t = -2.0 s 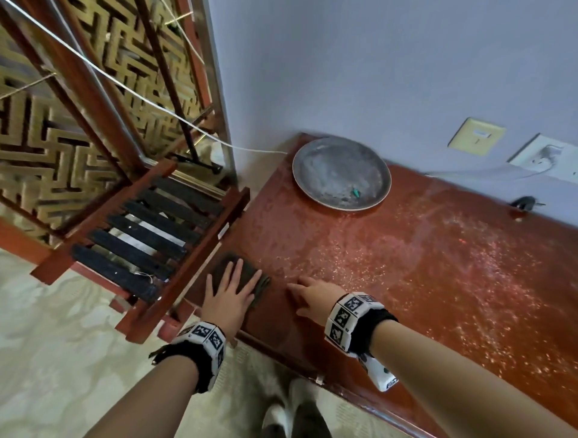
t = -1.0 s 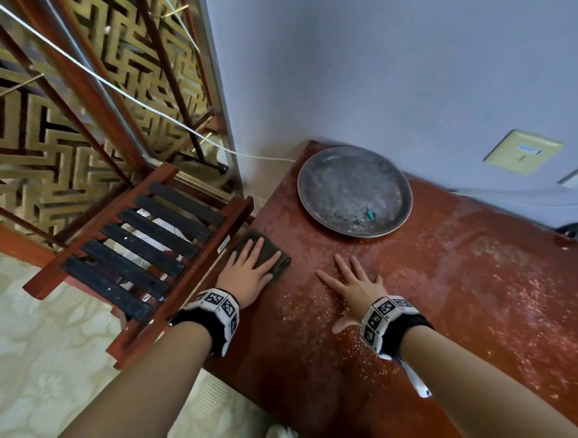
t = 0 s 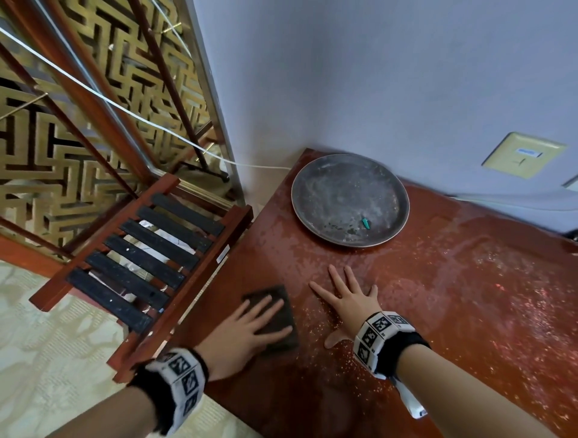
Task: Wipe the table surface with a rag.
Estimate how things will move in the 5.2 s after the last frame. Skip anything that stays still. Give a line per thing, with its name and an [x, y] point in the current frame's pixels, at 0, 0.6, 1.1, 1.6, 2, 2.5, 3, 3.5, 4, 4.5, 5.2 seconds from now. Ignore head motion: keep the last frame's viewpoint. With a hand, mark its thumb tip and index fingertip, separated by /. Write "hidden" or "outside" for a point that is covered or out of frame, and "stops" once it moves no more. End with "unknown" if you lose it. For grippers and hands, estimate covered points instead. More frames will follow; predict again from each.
dark folded rag: [271, 319] [266, 259] [268, 243] [280, 243] [275, 222] [277, 222] [300, 258] [334, 278] [332, 282] [357, 268] [310, 308]
left hand: [261, 343]/[286, 322] [280, 278]/[286, 255] [271, 253]/[286, 232] [282, 259]/[299, 241] [284, 236]/[295, 218] [286, 235]/[297, 218] [298, 279]/[311, 261] [327, 302]/[342, 293] [281, 300]/[293, 248] [277, 303]/[289, 253] [275, 304]/[288, 253]
right hand: [328, 348]/[312, 281] [327, 347]/[311, 281] [333, 321]/[320, 264] [335, 318]/[327, 258] [334, 317]/[327, 257] [334, 319]/[326, 258] [363, 315]/[358, 258] [360, 309]/[353, 256] [341, 285]/[336, 254] [365, 280]/[355, 246] [325, 309]/[298, 293]

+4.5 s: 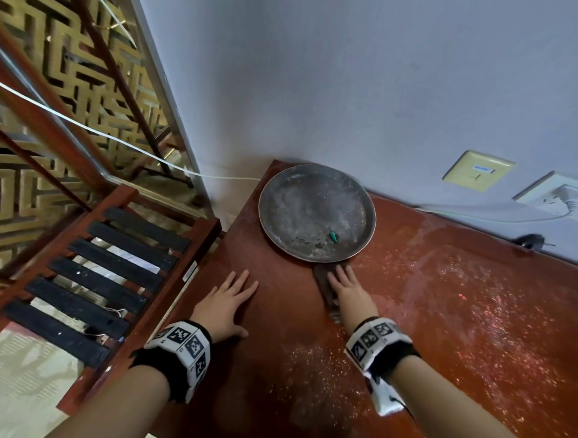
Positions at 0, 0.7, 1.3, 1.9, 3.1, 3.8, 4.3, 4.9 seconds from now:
dark folded rag: [330, 287] [283, 335] [323, 291] [257, 387] [228, 431] outside outside [306, 414]
left hand: [248, 332]/[259, 276] [247, 332]/[258, 276] [241, 370]/[255, 304] [221, 413]/[240, 344] [191, 415]/[218, 346] [194, 420]/[219, 346] [248, 437]/[268, 352] [250, 401]/[280, 333]
right hand: [338, 299]/[327, 264] [298, 335]/[271, 319] [331, 299]/[316, 272] [267, 398]/[245, 371] outside/[221, 427] outside outside/[278, 436] [319, 436]/[293, 402]

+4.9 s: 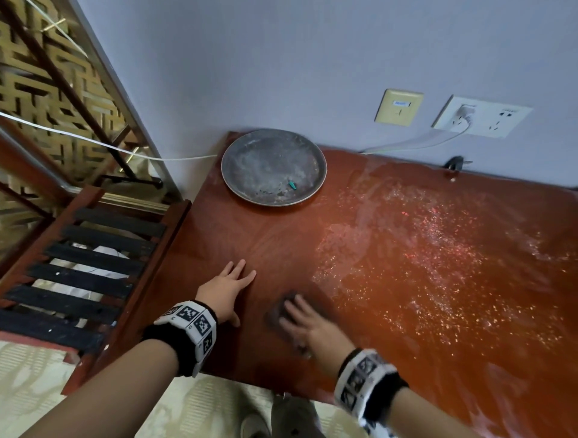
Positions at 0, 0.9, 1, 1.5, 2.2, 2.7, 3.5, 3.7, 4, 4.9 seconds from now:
dark folded rag: [286, 316] [301, 276] [309, 262] [320, 224] [334, 196] [331, 204] [346, 170] [337, 167] [330, 158] [353, 159]
left hand: [239, 321]/[256, 266] [261, 278]/[271, 251] [271, 268]/[282, 242] [286, 261]/[284, 212] [292, 253]/[291, 206] [306, 234]/[300, 201] [325, 221]/[324, 193] stops
right hand: [299, 330]/[274, 310] [310, 287]/[291, 268] [316, 269]/[297, 250] [321, 235]/[306, 215] [334, 199]/[322, 180] [337, 213]/[322, 193] [349, 176]/[339, 161] [340, 177]/[329, 158] [331, 169]/[319, 151] [353, 168]/[343, 152]

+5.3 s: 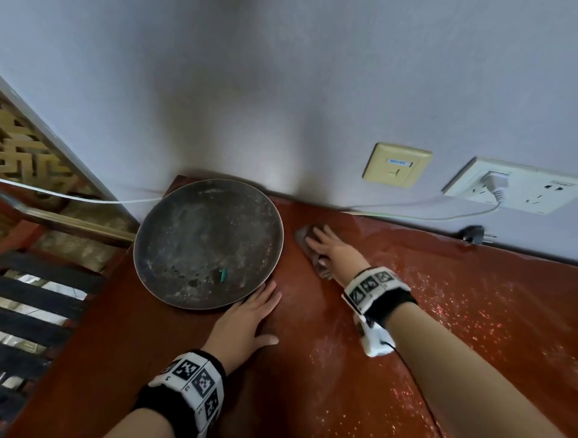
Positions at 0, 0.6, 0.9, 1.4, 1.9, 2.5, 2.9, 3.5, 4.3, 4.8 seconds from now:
dark folded rag: [313, 247] [289, 299] [314, 287] [320, 294] [320, 294] [320, 294] [320, 294] [317, 287] [249, 238] [198, 266]
round gray metal tray: [209, 244] [209, 244] [209, 244] [207, 243] [212, 248] [394, 311] [452, 383] [424, 314] stops
left hand: [281, 331]/[284, 281] [208, 327]/[217, 317] [141, 285]/[129, 269] [155, 260]/[128, 230] [147, 256]/[125, 226] [338, 293]/[330, 241] [395, 355]/[393, 299] [262, 294]/[274, 274] [165, 295]/[142, 249] [169, 290]/[144, 241]
right hand: [316, 255]/[299, 230] [294, 320]/[276, 283] [317, 273]/[302, 260] [271, 251]/[290, 209] [285, 259]/[277, 233] [484, 376]/[487, 320] outside/[569, 425] [338, 301]/[323, 269] [263, 255]/[243, 233] [222, 271]/[194, 258]

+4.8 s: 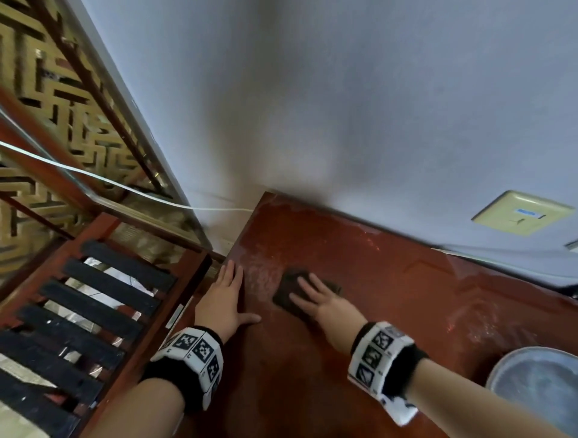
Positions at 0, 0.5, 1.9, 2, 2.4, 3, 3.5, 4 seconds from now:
dark folded rag: [299, 293] [292, 260] [275, 222] [265, 222] [256, 219] [284, 205] [301, 227] [334, 224]
left hand: [263, 311]/[239, 257] [262, 312]/[236, 255] [260, 316]/[243, 245] [260, 316]/[244, 244] [260, 306]/[249, 235] stops
right hand: [317, 299]/[288, 282] [315, 272]/[285, 251] [293, 240]/[272, 215] [279, 241]/[260, 219] [277, 237]/[254, 218] [298, 224]/[276, 202] [315, 243]/[294, 223] [344, 246]/[323, 221]

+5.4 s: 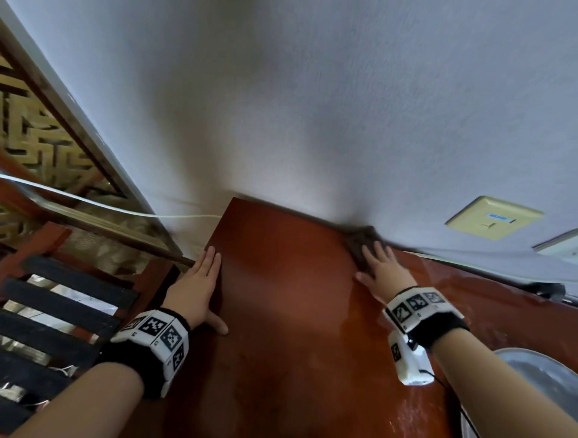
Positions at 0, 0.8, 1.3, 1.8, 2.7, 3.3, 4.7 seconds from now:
dark folded rag: [364, 247] [379, 262] [253, 351] [246, 347] [374, 334] outside outside
round gray metal tray: [533, 387] [533, 387] [533, 387] [533, 387] [533, 387] [533, 387] [452, 397]
left hand: [229, 331]/[218, 248] [228, 341]/[226, 290] [166, 391]/[207, 340] [188, 414]/[193, 347] [242, 383]/[249, 332] [348, 421]/[342, 355] outside/[501, 378]
right hand: [356, 272]/[365, 242] [361, 283]/[370, 259] [247, 405]/[253, 379] [239, 378]/[232, 340] [366, 359]/[361, 329] outside outside

